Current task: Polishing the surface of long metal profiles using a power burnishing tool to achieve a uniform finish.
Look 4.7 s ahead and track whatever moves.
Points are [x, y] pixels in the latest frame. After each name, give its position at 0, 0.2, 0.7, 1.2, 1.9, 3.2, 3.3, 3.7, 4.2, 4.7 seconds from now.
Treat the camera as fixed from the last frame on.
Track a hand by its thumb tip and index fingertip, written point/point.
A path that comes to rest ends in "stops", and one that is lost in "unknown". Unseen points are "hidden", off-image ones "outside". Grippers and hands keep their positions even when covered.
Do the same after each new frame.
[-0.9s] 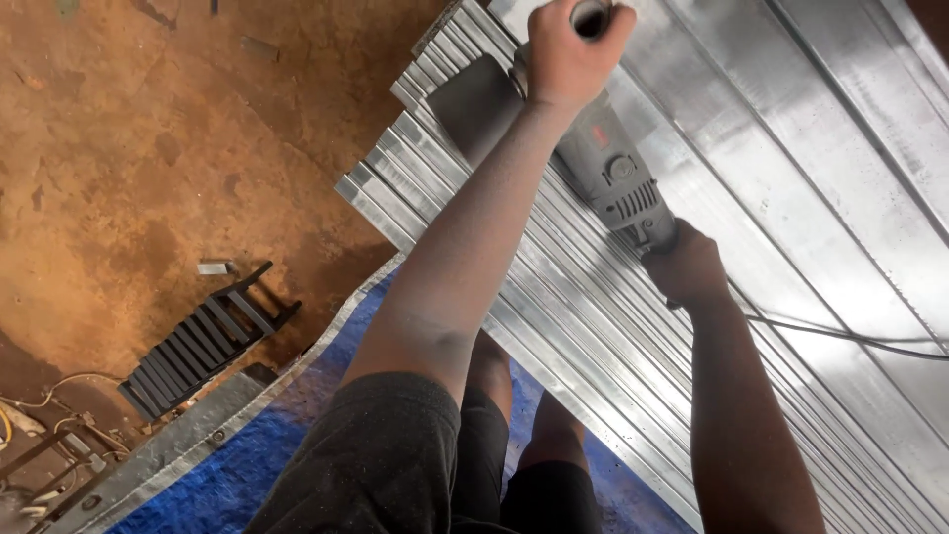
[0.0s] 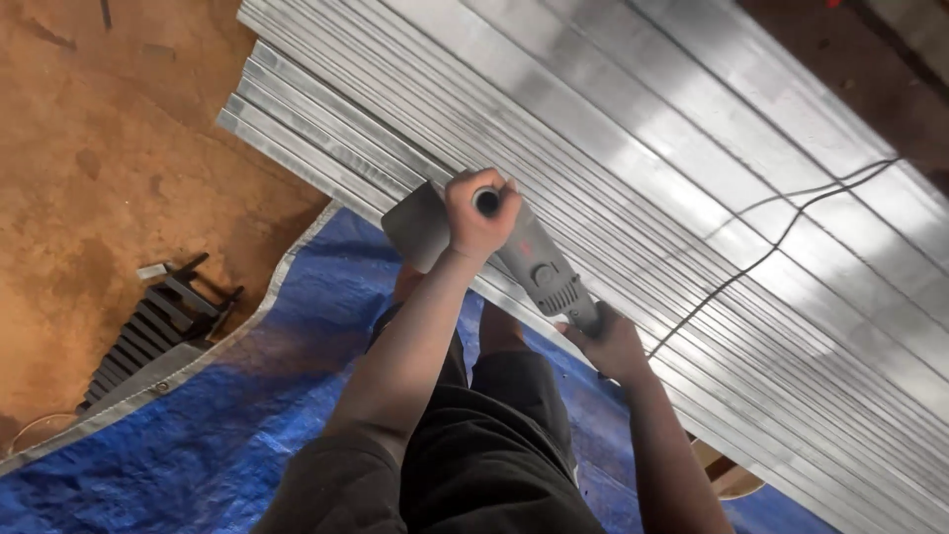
grey corded power burnishing tool: [523, 248] [547, 271] [547, 294] [507, 288] [486, 283] [496, 299] [496, 296] [499, 287] [512, 249] [545, 146]
left hand: [509, 184]/[501, 206] [549, 218]/[541, 244] [540, 251]/[527, 285] [474, 250]/[460, 289] [447, 228]/[440, 257] [476, 236]/[466, 261] [476, 233]/[468, 260] [487, 221]/[478, 245] [508, 184]/[497, 209] [530, 65]/[523, 90]
right hand: [555, 326]/[588, 312] [567, 345]/[594, 321] [576, 380]/[599, 342] [539, 386]/[570, 337] [522, 386]/[553, 338] [520, 406]/[552, 365] [522, 403]/[553, 361] [521, 394]/[552, 355] [534, 333]/[556, 300] [582, 229]/[599, 193]

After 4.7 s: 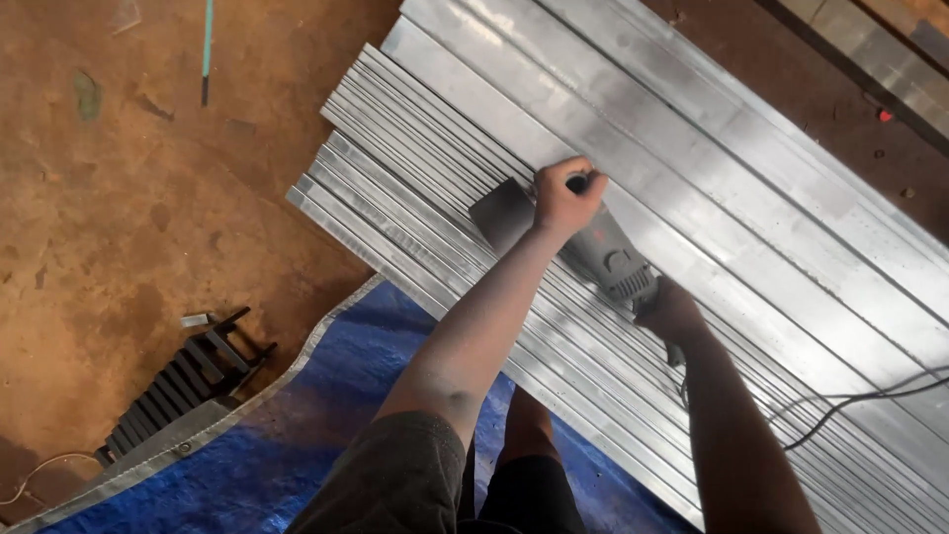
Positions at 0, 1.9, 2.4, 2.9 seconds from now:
grey corded power burnishing tool: [598, 237] [593, 198] stops
left hand: [594, 169]/[586, 193] [634, 135]/[636, 133] [535, 301]/[532, 263] [355, 505]/[402, 500]

